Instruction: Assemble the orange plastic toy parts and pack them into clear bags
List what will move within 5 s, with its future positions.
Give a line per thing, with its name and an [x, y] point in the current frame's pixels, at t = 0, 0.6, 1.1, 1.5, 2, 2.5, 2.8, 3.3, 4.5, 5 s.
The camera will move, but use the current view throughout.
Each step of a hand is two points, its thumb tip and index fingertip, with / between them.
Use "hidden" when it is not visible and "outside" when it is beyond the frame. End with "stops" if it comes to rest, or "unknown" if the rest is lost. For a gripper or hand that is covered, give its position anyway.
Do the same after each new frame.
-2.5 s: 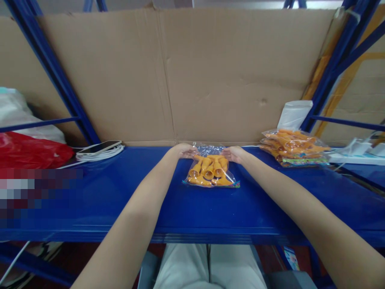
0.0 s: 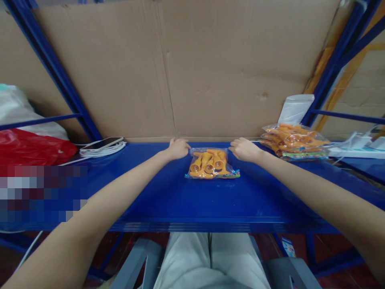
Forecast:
clear plastic toy bag with colorful header: [211, 164] [212, 168] [211, 165] [216, 159] [216, 158] [216, 158] [216, 158] [217, 158] [217, 153] [212, 140]
left hand: [186, 150]/[193, 152] [211, 155]/[214, 153] [207, 151]/[205, 150] [209, 146]/[203, 145] [205, 145]/[201, 144] [204, 145]/[200, 144] [203, 146]/[200, 146] [203, 145]/[201, 145] [210, 148]/[211, 147] [206, 141]/[203, 136]
right hand: [231, 150]/[228, 151] [215, 155]/[207, 152] [217, 153]/[214, 148] [221, 149]/[219, 144] [224, 147]/[222, 147] [225, 147]/[224, 147] [225, 146]/[224, 150] [228, 147]/[227, 154] [229, 145]/[224, 149] [233, 133]/[231, 134]

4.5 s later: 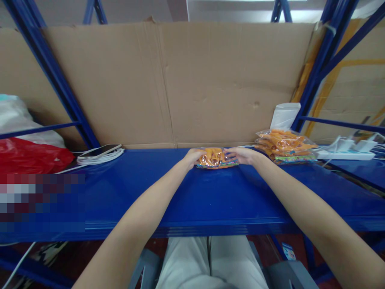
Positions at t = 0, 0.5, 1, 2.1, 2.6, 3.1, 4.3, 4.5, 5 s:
clear plastic toy bag with colorful header: [214, 158] [209, 146] [210, 145] [258, 122] [285, 131] [283, 131] [286, 131] stops
left hand: [207, 154]/[208, 153] [204, 147]/[200, 142] [204, 144]/[191, 139] [203, 150]/[201, 146] [205, 152]/[204, 148] [210, 156]/[208, 149] [214, 165]/[216, 162] stops
right hand: [225, 150]/[221, 154] [229, 139]/[227, 140] [217, 142]/[215, 143] [266, 123]/[265, 119] [291, 131]/[293, 126] [290, 125]/[301, 116] [225, 160]/[222, 156] [228, 158]/[225, 158] [270, 133]/[282, 120]

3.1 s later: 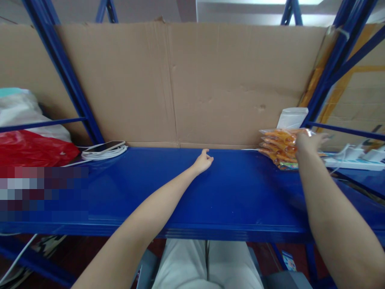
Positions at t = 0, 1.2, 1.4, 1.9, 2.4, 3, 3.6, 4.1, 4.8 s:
clear plastic toy bag with colorful header: [289, 136] [292, 136] [292, 136] [292, 137] [295, 138] [292, 136] [274, 124] [224, 146] [225, 154]
left hand: [213, 158]/[211, 150] [217, 167]/[219, 163] [217, 166]/[219, 163] [217, 167]/[218, 162] [217, 167]/[218, 162] [217, 166]/[218, 162] [217, 167]/[218, 162] [217, 166]/[219, 156] [219, 164]/[217, 154]
right hand: [296, 130]/[309, 121] [227, 163]/[224, 158] [231, 160]/[228, 161] [275, 137]/[289, 124] [282, 142]/[291, 136] [290, 140]/[295, 134] [276, 129]/[275, 128] [229, 148]/[227, 148] [227, 163]/[224, 153]

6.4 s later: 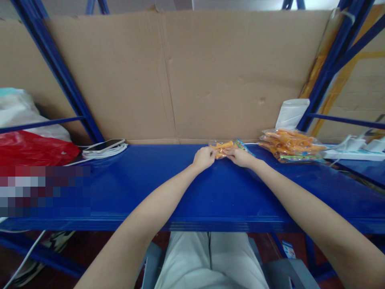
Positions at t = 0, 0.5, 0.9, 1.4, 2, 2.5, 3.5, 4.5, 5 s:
left hand: [215, 152]/[214, 157] [209, 148]/[209, 154] [205, 151]/[207, 148] [210, 155]/[213, 155] [207, 153]/[212, 153] [205, 152]/[204, 154] [209, 156]/[212, 153] [202, 157]/[206, 158] [211, 157]/[209, 155]
right hand: [226, 155]/[219, 153] [226, 156]/[219, 153] [226, 155]/[219, 153] [226, 156]/[218, 155] [226, 156]/[218, 154] [225, 156]/[217, 156] [228, 160]/[224, 163] [231, 151]/[227, 154] [242, 155]/[238, 155]

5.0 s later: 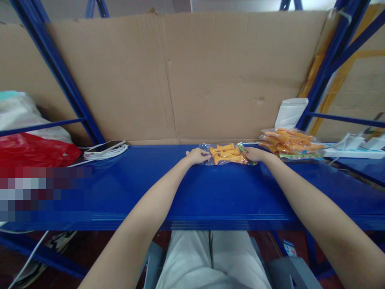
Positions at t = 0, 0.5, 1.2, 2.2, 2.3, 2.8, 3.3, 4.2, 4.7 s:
pair of orange plastic toy parts: hidden hidden hidden hidden hidden [207, 158] [209, 156] [193, 150] [192, 150]
left hand: [211, 157]/[209, 155] [215, 157]/[216, 157] [220, 162]/[219, 160] [216, 162]/[213, 163] [216, 162]/[213, 162] [211, 161]/[207, 161] [204, 160]/[201, 160] [190, 155]/[188, 152] [188, 154]/[188, 151]
right hand: [242, 155]/[238, 154] [245, 153]/[243, 150] [247, 153]/[242, 149] [245, 152]/[242, 151] [245, 152]/[243, 150] [251, 150]/[248, 146] [256, 149]/[256, 145] [243, 147]/[244, 149] [243, 150]/[243, 150]

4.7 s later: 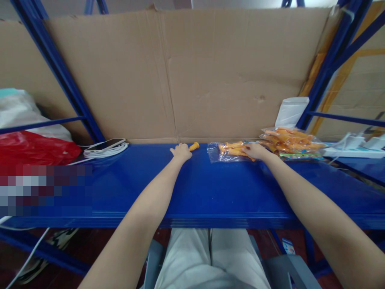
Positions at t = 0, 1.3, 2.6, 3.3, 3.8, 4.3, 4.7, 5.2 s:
clear plastic toy bag with colorful header: [232, 151] [226, 142] [242, 122] [241, 130] [226, 148] [224, 160] [223, 154] [219, 149]
pair of orange plastic toy parts: [192, 149] [188, 150] [188, 150] [207, 146] stops
bunch of orange plastic toy horn parts: [233, 149] [227, 141] [231, 151] stops
left hand: [188, 152]/[187, 150] [216, 158]/[211, 143] [221, 157]/[219, 151] [209, 146]/[213, 143] [195, 131]/[202, 137] [208, 150]/[205, 153] [205, 150]/[202, 150] [199, 146]/[198, 146]
right hand: [242, 149]/[243, 149] [238, 121]/[238, 124] [249, 96]/[250, 98] [268, 124]/[270, 123] [251, 132]/[250, 131] [245, 140]/[246, 140] [243, 141]/[251, 145] [249, 134]/[250, 138]

